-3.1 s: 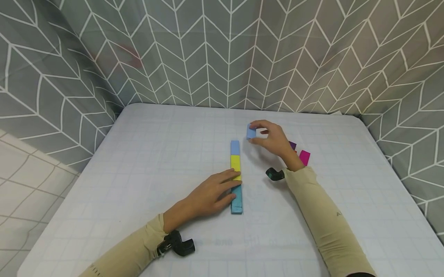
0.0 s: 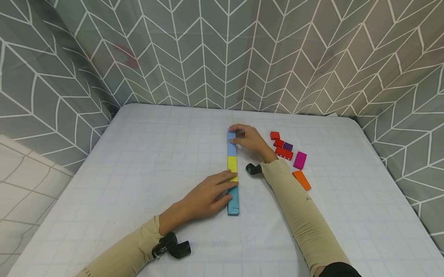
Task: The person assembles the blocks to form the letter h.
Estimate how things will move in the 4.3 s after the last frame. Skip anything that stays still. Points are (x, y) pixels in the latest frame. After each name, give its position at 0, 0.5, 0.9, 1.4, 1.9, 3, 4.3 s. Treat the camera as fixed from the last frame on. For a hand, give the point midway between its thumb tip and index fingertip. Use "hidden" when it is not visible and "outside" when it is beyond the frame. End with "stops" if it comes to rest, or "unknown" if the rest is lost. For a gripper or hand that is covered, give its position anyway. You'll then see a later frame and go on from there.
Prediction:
right hand: (229, 136) (229, 136) (230, 136) (230, 136) (237, 132) (271, 139) (283, 154)

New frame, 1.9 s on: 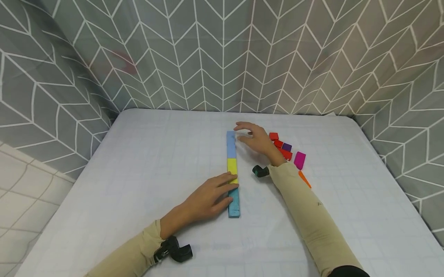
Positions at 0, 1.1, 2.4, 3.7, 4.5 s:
long red block: (286, 155) hidden (281, 155) (279, 153) (265, 151)
right hand: (235, 134) (269, 139) (282, 155) (281, 155) (267, 152)

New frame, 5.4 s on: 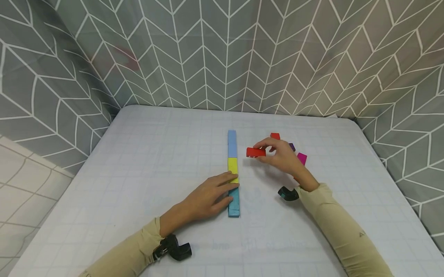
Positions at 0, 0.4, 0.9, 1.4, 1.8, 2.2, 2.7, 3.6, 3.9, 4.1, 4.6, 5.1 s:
long red block: (256, 152) (252, 154) (249, 157) (246, 159) stops
right hand: (255, 153) (252, 156) (247, 158) (245, 161) (244, 162) (244, 163) (244, 163) (266, 145) (274, 143) (278, 143) stops

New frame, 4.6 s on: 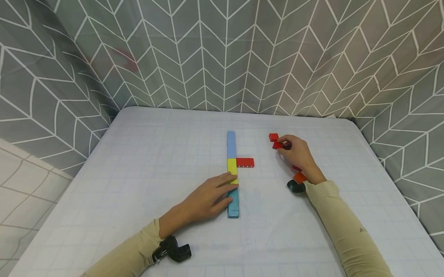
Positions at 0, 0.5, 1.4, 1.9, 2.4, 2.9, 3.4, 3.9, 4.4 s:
small red square block: (277, 145) (276, 146) (277, 145) (276, 145) (272, 148) (269, 152) (266, 154) (262, 157) (259, 159)
right hand: (278, 146) (277, 147) (278, 145) (278, 146) (275, 149) (272, 153) (267, 156) (263, 159) (260, 161)

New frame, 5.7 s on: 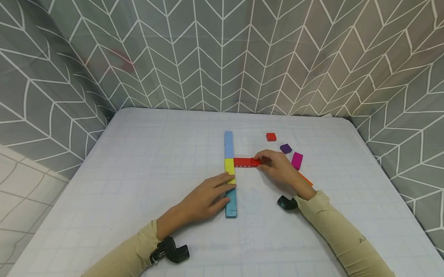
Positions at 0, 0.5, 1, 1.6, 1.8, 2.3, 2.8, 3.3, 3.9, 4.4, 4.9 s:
small red square block: (271, 137) (271, 137) (271, 137) (271, 137) (271, 137) (271, 140) (271, 141) (271, 143) (267, 151) (265, 156) (265, 160)
right hand: (255, 164) (255, 164) (257, 161) (271, 141) (273, 139) (271, 141) (271, 143) (272, 143) (268, 152) (265, 158) (264, 161)

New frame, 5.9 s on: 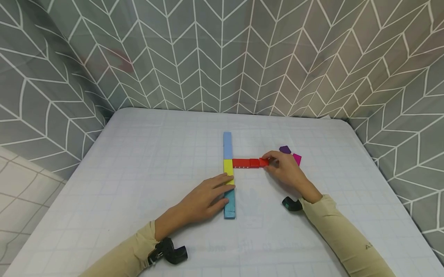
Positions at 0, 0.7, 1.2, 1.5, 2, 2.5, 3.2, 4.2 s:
small purple block: (285, 150) (285, 150) (285, 150) (285, 151) (287, 153) (288, 151) (281, 153) (274, 163)
right hand: (264, 164) (267, 164) (277, 156) (283, 152) (285, 153) (288, 152) (283, 154) (275, 166)

